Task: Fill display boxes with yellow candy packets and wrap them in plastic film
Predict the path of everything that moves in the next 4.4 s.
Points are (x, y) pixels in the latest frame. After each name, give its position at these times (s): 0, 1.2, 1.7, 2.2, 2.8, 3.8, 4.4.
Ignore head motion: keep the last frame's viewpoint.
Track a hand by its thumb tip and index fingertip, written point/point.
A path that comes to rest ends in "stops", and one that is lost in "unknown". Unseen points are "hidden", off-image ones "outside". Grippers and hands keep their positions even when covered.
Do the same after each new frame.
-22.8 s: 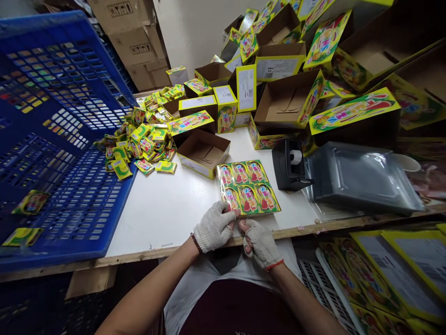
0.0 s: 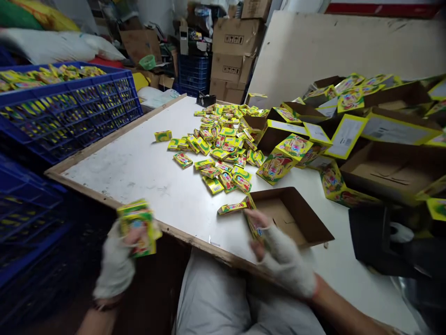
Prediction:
open yellow display box with brown interior: (289, 218) (289, 218) (289, 218) (289, 218) (289, 218) (289, 218) (301, 229)
stack of yellow candy packets: (255, 228) (252, 252) (264, 239) (245, 228) (250, 232) (238, 231) (320, 246)
small bunch of yellow candy packets: (139, 228) (246, 220) (232, 228) hidden hidden hidden hidden
left hand: (162, 221)/(158, 213) (248, 219)/(244, 213) (248, 217)/(242, 213) (232, 206)/(232, 214) (231, 208)/(230, 199) (239, 208)/(233, 201) (301, 275)/(272, 219)
right hand: (252, 242)/(249, 213) (262, 257)/(264, 240) (277, 255)/(279, 235) (251, 243)/(249, 216) (248, 234)/(251, 218) (232, 244)/(232, 214) (318, 242)/(304, 241)

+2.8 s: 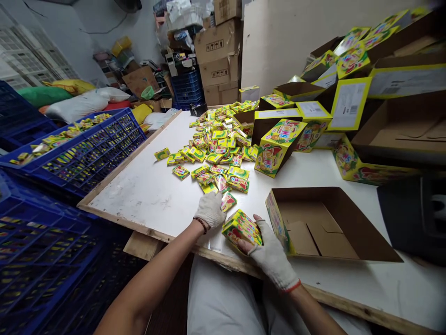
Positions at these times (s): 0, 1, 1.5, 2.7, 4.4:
open yellow display box with brown interior: (324, 224) (324, 224) (315, 221) (316, 255) (301, 252)
stack of yellow candy packets: (242, 233) (232, 233) (316, 239) (328, 202) hidden
left hand: (226, 210)/(224, 202) (224, 210)/(227, 203) (303, 274)/(269, 216) (309, 225)/(292, 195) (260, 195)/(265, 196)
right hand: (238, 235)/(245, 218) (230, 247)/(227, 216) (308, 234)/(303, 235) (303, 205)/(296, 190) (319, 276)/(302, 261)

